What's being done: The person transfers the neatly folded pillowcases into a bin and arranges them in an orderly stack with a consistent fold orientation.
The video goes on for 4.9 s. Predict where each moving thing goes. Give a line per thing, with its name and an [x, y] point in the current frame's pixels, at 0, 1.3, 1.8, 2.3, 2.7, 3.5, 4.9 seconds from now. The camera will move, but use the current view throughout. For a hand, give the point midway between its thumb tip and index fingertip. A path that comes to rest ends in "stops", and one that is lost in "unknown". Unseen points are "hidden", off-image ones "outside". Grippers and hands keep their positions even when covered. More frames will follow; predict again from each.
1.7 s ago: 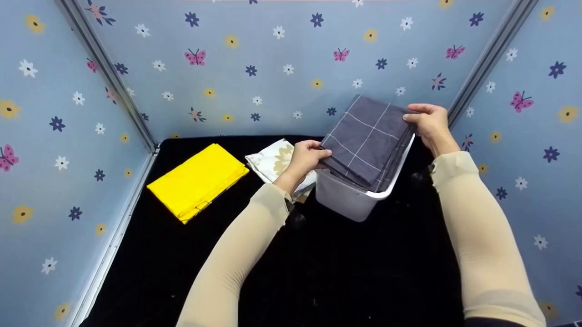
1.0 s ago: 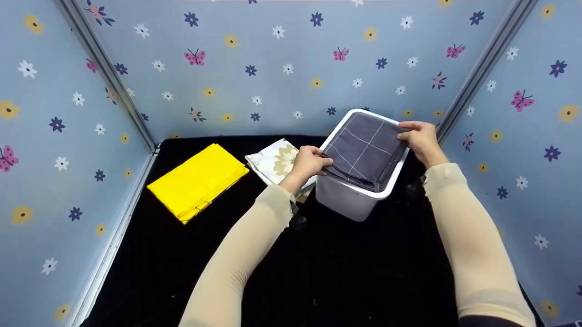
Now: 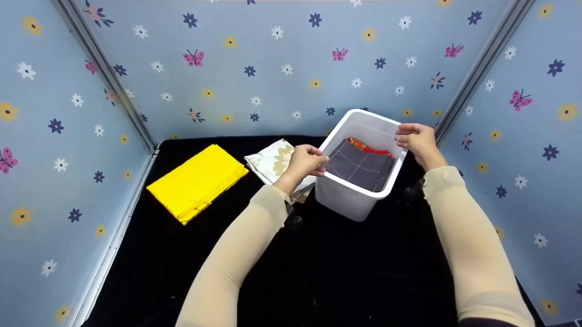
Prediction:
left hand: [319, 154] [297, 163] [289, 168] [281, 171] [273, 174] [263, 184] [266, 195]
right hand: [390, 130] [364, 138] [352, 144] [340, 150] [330, 156] [318, 170] [305, 200]

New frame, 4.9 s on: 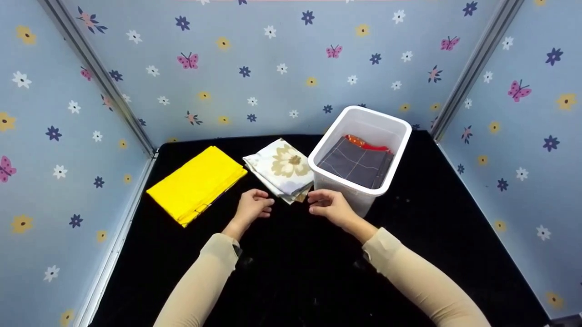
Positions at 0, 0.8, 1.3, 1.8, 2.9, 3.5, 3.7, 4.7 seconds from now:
white floral pillowcase: [283, 167] [283, 167] [283, 167] [283, 167] [276, 164] [274, 164] [272, 166] [265, 177]
left hand: [265, 195] [267, 190] [265, 186] [264, 184] [273, 181] [268, 179] [267, 179] [263, 189]
right hand: [303, 199] [300, 199] [295, 196] [293, 195] [295, 197] [293, 190] [291, 189] [286, 187]

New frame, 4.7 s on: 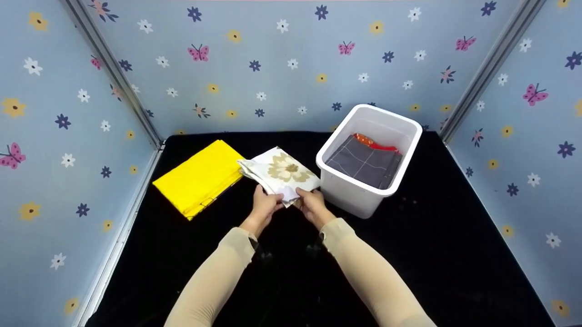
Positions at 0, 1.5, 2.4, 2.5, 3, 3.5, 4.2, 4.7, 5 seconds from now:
white floral pillowcase: [281, 174] [277, 200] [278, 208] [277, 207] [276, 197] [278, 187] [284, 171] [294, 166] [299, 163]
left hand: [269, 185] [239, 187] [248, 197] [247, 195] [248, 181] [246, 170] [249, 154] [256, 148] [260, 147]
right hand: [292, 183] [298, 200] [299, 207] [299, 206] [299, 197] [303, 188] [312, 173] [323, 166] [328, 162]

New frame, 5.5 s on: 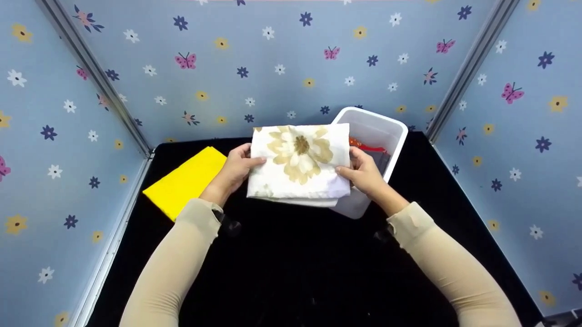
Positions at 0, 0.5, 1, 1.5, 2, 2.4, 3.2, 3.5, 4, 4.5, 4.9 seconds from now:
white floral pillowcase: [299, 163] [311, 162] [322, 165] [329, 170] [332, 169] [336, 172] [348, 157] [353, 151] [357, 148] [362, 146] [362, 144]
left hand: [259, 149] [270, 150] [278, 153] [286, 157] [287, 154] [286, 157] [294, 154] [298, 152] [306, 150] [312, 148] [316, 148]
right hand: [330, 156] [341, 156] [349, 155] [353, 161] [358, 165] [362, 162] [379, 133] [381, 121] [385, 114] stops

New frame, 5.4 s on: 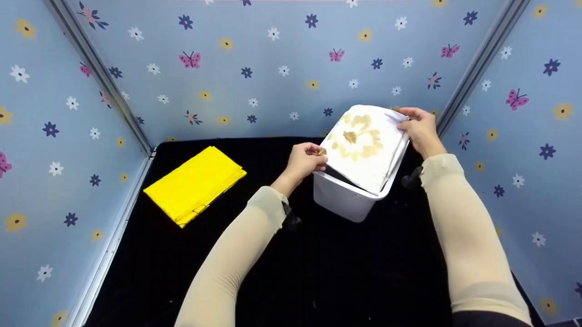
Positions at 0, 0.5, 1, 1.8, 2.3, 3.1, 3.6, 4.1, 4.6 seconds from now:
white floral pillowcase: [365, 148] [364, 152] [360, 158] [360, 165] stops
left hand: [320, 152] [318, 157] [317, 156] [304, 156] [294, 161] [280, 171] [269, 178] [253, 185] [239, 193]
right hand: [389, 116] [385, 125] [383, 126] [383, 128] [376, 131] [360, 139] [346, 150] [336, 160] [328, 170]

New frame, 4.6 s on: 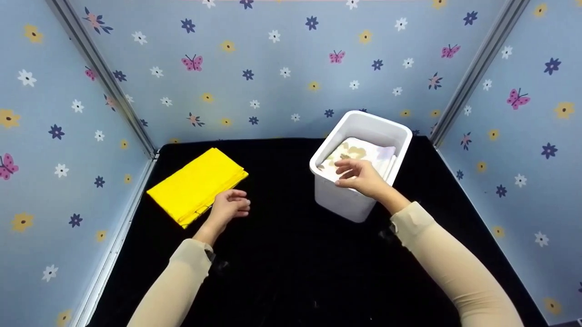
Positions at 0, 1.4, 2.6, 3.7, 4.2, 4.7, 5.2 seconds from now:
left hand: [241, 193] [192, 195] [171, 197] [160, 201] [166, 201] [165, 197] [167, 184]

